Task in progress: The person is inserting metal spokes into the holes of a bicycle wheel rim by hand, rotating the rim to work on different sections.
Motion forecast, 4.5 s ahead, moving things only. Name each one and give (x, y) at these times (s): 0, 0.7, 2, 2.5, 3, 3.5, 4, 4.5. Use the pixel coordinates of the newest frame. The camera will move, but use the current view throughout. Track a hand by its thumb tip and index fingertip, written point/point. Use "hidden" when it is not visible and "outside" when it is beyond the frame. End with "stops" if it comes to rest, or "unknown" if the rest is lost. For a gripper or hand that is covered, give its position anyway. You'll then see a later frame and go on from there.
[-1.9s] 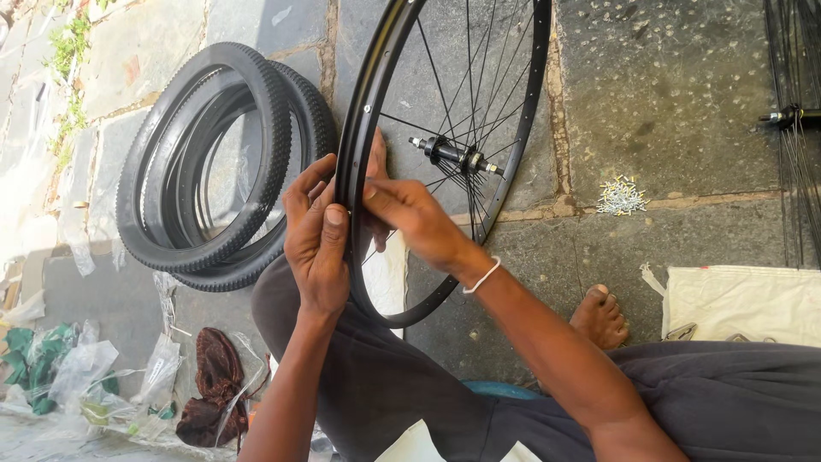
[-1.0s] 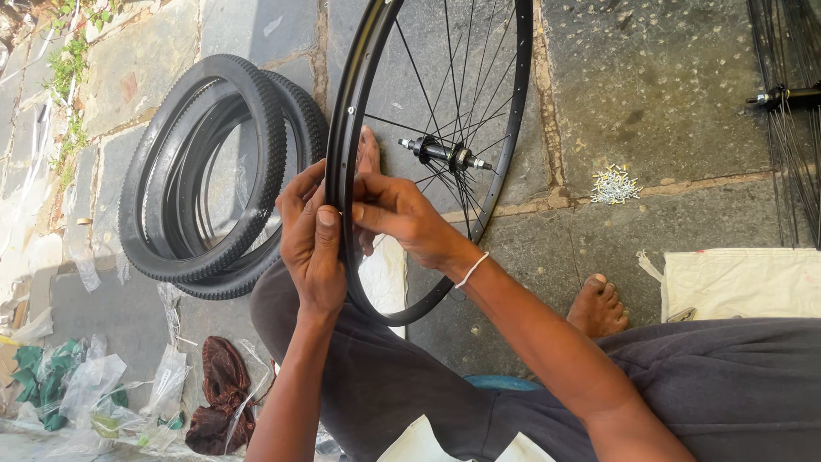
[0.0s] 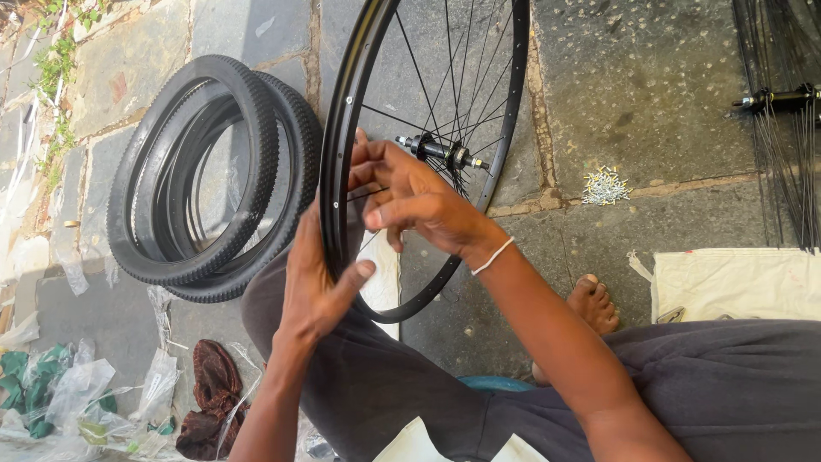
black spoked bicycle wheel: (426, 146) (431, 92) (438, 122) (429, 126) (438, 128) (429, 130) (433, 131) (436, 134)
small silver spoke nipple: hidden hidden (595, 93) (464, 136) (478, 136) hidden hidden hidden
left hand: (365, 254)/(339, 192) (408, 170)/(371, 128) (486, 178)/(460, 141) (501, 168)/(468, 142) (495, 150)/(479, 147) (375, 191)/(372, 150) (335, 200)/(338, 162) (331, 203)/(337, 167)
right hand: (373, 217)/(357, 171) (625, 218)/(640, 211) (605, 90)/(594, 85) (464, 135)/(456, 84) (495, 102)/(502, 56) (415, 185)/(395, 177) (364, 195)/(342, 177) (363, 216)/(352, 183)

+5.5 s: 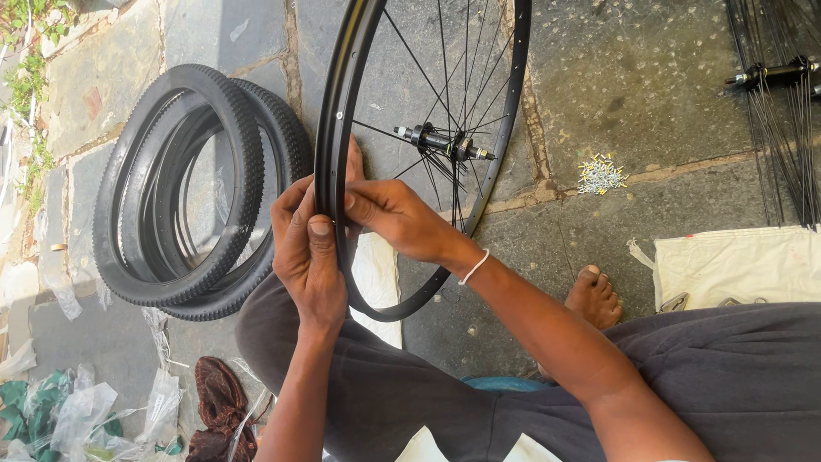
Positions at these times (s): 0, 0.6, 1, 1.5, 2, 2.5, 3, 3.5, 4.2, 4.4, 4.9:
black spoked bicycle wheel: (426, 141) (439, 132) (428, 138) (435, 137) (426, 136) (431, 131) (425, 132) (433, 151) (410, 163) (400, 166) (428, 147)
small silver spoke nipple: hidden hidden hidden hidden hidden hidden hidden (563, 22) (444, 190) hidden hidden
left hand: (321, 223)/(327, 186) (428, 229)/(391, 199) (444, 262)/(404, 210) (446, 262)/(403, 216) (440, 249)/(409, 192) (457, 251)/(420, 208) (455, 233)/(415, 188) (479, 226)/(456, 194) (488, 215)/(468, 195) (482, 217)/(461, 185) (402, 197)/(392, 154)
right hand: (344, 207)/(324, 200) (464, 192)/(478, 206) (470, 217)/(456, 203) (471, 189)/(482, 199) (464, 201)/(469, 187) (629, 179)/(646, 173) (617, 192)/(631, 191) (588, 19)/(567, 15) (455, 193)/(421, 152) (440, 198)/(402, 156) (468, 170)/(445, 168)

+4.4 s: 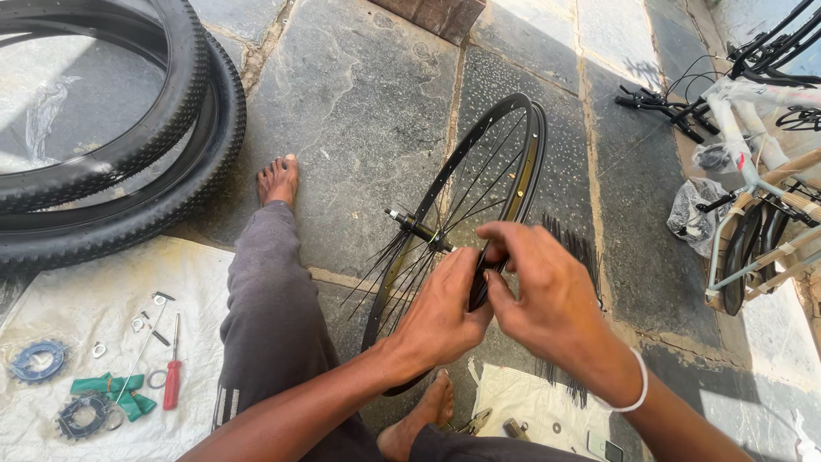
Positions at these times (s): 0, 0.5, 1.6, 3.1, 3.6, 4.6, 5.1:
black spoked bicycle wheel: (455, 235) (465, 232) (471, 235) (488, 213) (477, 227) stops
left hand: (489, 299)/(487, 271) (468, 259)/(463, 225) (461, 260)/(463, 226) (491, 307)/(475, 282) (506, 300)/(495, 270) (490, 258)/(486, 222) (487, 255)/(483, 217)
right hand: (490, 274)/(486, 233) (461, 260)/(440, 248) (454, 252)/(431, 242) (459, 274)/(458, 272) (501, 276)/(501, 250) (477, 279)/(463, 248) (479, 265)/(463, 246)

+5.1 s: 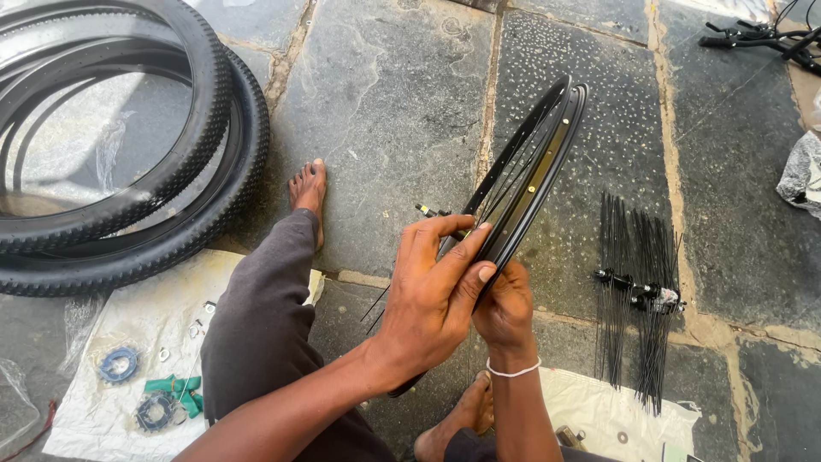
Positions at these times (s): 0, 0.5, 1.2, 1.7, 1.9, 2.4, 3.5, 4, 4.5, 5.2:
black spoked bicycle wheel: (494, 228) (486, 235) (485, 214) (446, 186) (447, 185) (444, 190) (468, 202) (450, 207) (465, 191) (490, 193)
left hand: (489, 269)/(483, 225) (479, 256)/(478, 217) (466, 195)/(463, 166) (442, 202)/(422, 203) (416, 208)/(404, 208) (386, 205)/(380, 192) (394, 118)/(416, 132) (422, 130)/(449, 134) (454, 191)/(456, 185) (449, 272)/(439, 231)
right hand: (500, 270)/(482, 248) (480, 264)/(460, 231) (499, 264)/(505, 259) (435, 95)/(441, 104) (444, 95)/(446, 106) (432, 101)/(441, 108) (464, 138)/(462, 141) (481, 122)/(482, 105) (478, 122)/(473, 120) (549, 107)/(558, 90)

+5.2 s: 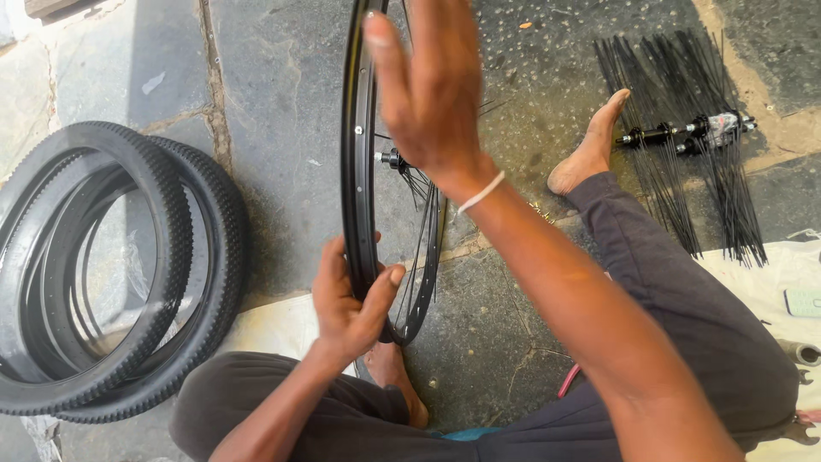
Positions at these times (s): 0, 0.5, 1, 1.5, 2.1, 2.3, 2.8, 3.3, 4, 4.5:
black spoked bicycle wheel: (395, 160) (401, 166) (399, 166) (394, 172) (383, 200) (387, 199) (390, 202) (398, 200) (400, 198) (390, 206)
small silver spoke nipple: hidden hidden hidden hidden hidden hidden (513, 144) (422, 206) hidden hidden
left hand: (392, 265)/(365, 228) (412, 257)/(387, 226) (421, 264)/(409, 202) (403, 280)/(379, 236) (435, 268)/(411, 226) (454, 260)/(418, 246) (459, 244)/(422, 215) (474, 236)/(436, 207) (384, 217)/(369, 177) (367, 227)/(360, 180)
right hand: (385, 37)/(390, 6) (450, 235)/(448, 241) (422, 229)/(410, 207) (540, 239)/(556, 227) (529, 227)/(541, 225) (525, 229)/(543, 226) (534, 148)/(518, 137) (425, 209)/(405, 175) (438, 192)/(417, 187) (416, 211)/(389, 199)

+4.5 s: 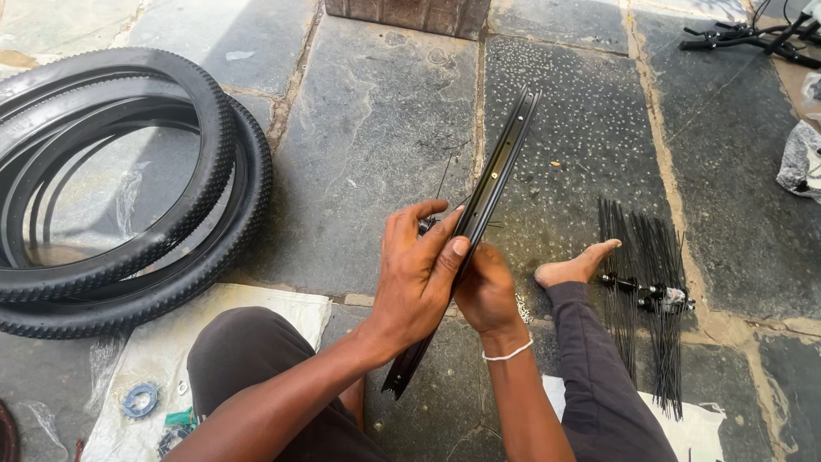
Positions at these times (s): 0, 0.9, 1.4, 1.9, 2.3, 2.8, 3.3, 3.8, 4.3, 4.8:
black spoked bicycle wheel: (464, 237) (468, 238) (467, 229) (465, 212) (479, 229) (478, 226) (471, 226) (467, 229) (478, 228) (465, 232)
small silver spoke nipple: hidden hidden hidden hidden hidden hidden (555, 251) (502, 265) hidden hidden
left hand: (462, 242)/(463, 207) (464, 241)/(465, 209) (478, 296)/(439, 208) (456, 322)/(436, 280) (493, 302)/(471, 277) (493, 307)/(473, 265) (518, 293)/(497, 273) (520, 283)/(507, 255) (497, 257)/(491, 229) (446, 259)/(449, 222)
right hand: (472, 252)/(451, 234) (477, 245)/(456, 230) (495, 278)/(493, 241) (494, 334)/(502, 337) (490, 331)/(499, 335) (502, 335)/(510, 334) (568, 255)/(556, 247) (505, 265)/(498, 232) (526, 238)/(512, 229) (452, 281)/(443, 240)

